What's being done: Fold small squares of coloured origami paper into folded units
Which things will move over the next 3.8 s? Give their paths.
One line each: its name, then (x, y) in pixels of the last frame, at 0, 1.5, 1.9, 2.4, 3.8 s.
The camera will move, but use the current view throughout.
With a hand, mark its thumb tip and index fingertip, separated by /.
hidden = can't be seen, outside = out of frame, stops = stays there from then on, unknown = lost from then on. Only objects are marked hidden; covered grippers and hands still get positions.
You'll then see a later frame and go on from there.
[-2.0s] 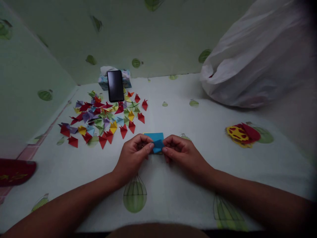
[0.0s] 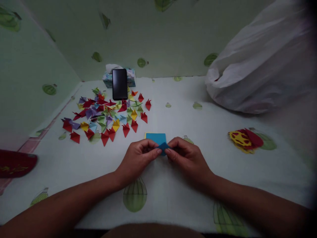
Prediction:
right hand: (165, 150)/(170, 155) (167, 146)/(171, 148) (166, 147)/(170, 149) (165, 146)/(167, 147) (164, 148)/(169, 154)

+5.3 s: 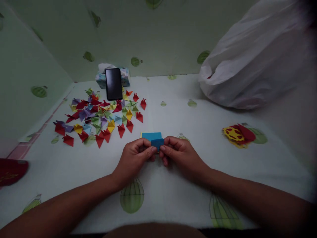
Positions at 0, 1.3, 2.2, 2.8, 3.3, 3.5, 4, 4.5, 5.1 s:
partly folded blue origami paper: (157, 144) (154, 142) (154, 143) (155, 145) (154, 146) (155, 146) (157, 146) (159, 154) (159, 152)

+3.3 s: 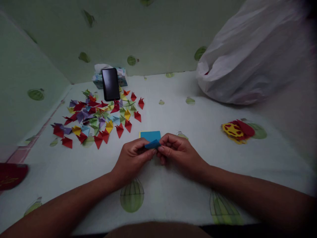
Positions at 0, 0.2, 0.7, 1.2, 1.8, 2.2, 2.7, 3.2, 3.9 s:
partly folded blue origami paper: (153, 145) (153, 145) (155, 145) (157, 153) (157, 151) (161, 160) (154, 155) (156, 156) (157, 154)
left hand: (156, 151)/(155, 155) (157, 150)/(154, 153) (152, 144)/(154, 153) (156, 149)/(155, 157) (155, 147)/(154, 153) (158, 156)/(154, 161) (154, 147)/(152, 155) (156, 149)/(152, 158) (157, 150)/(151, 159)
right hand: (158, 148)/(163, 150) (158, 149)/(164, 153) (158, 148)/(165, 151) (157, 149)/(162, 153) (156, 149)/(162, 152) (155, 152)/(161, 155) (155, 149)/(161, 155) (156, 150)/(162, 156) (155, 149)/(160, 154)

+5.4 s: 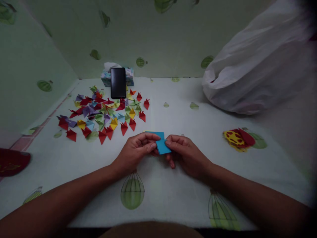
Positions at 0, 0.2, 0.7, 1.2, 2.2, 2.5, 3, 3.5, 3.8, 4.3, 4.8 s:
left hand: (158, 144)/(159, 140) (159, 145)/(159, 140) (158, 147)/(156, 142) (156, 146)/(155, 142) (156, 145)/(155, 142) (156, 146)/(155, 142) (157, 147)/(156, 143) (156, 147)/(156, 143) (156, 148)/(156, 144) (160, 151)/(159, 147) (160, 149)/(159, 146)
right hand: (164, 142)/(169, 151) (164, 141)/(169, 150) (164, 144)/(165, 146) (163, 146)/(163, 141) (163, 146)/(162, 139) (164, 146)/(163, 141) (164, 142)/(165, 148) (165, 143)/(165, 151) (165, 142)/(165, 151) (165, 141)/(167, 150) (161, 149)/(162, 147)

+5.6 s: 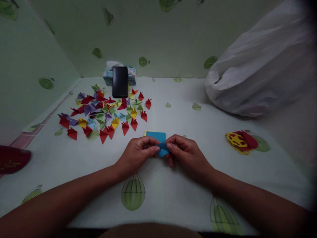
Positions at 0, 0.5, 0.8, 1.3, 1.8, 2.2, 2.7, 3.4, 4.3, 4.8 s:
left hand: (162, 148)/(162, 147) (161, 148)/(161, 145) (161, 148)/(158, 144) (160, 147)/(157, 147) (160, 147)/(157, 148) (160, 147)/(159, 145) (159, 145)/(159, 145) (160, 147)/(161, 152) (161, 149)/(163, 155) (162, 150)/(162, 154)

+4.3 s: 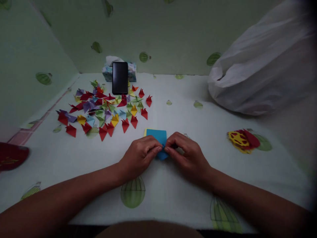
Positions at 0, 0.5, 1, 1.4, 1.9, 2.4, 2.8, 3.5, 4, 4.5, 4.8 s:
partly folded blue origami paper: (163, 152) (163, 152) (162, 153) (165, 150) (164, 152) (163, 148) (163, 147) (167, 149) (165, 144) stops
left hand: (162, 147)/(163, 153) (162, 149)/(163, 152) (161, 148)/(161, 153) (163, 148)/(161, 148) (165, 151)/(162, 150) (161, 148)/(161, 146) (159, 146)/(159, 147) (166, 154)/(169, 145) (160, 143)/(160, 145) (160, 145)/(161, 147) (161, 146)/(159, 152)
right hand: (166, 147)/(169, 153) (165, 147)/(167, 150) (163, 149)/(168, 153) (168, 144)/(174, 151) (168, 146)/(173, 154) (167, 146)/(171, 151) (168, 146)/(171, 152) (168, 143)/(173, 147) (170, 137)/(169, 145) (165, 146)/(170, 155) (165, 146)/(168, 150)

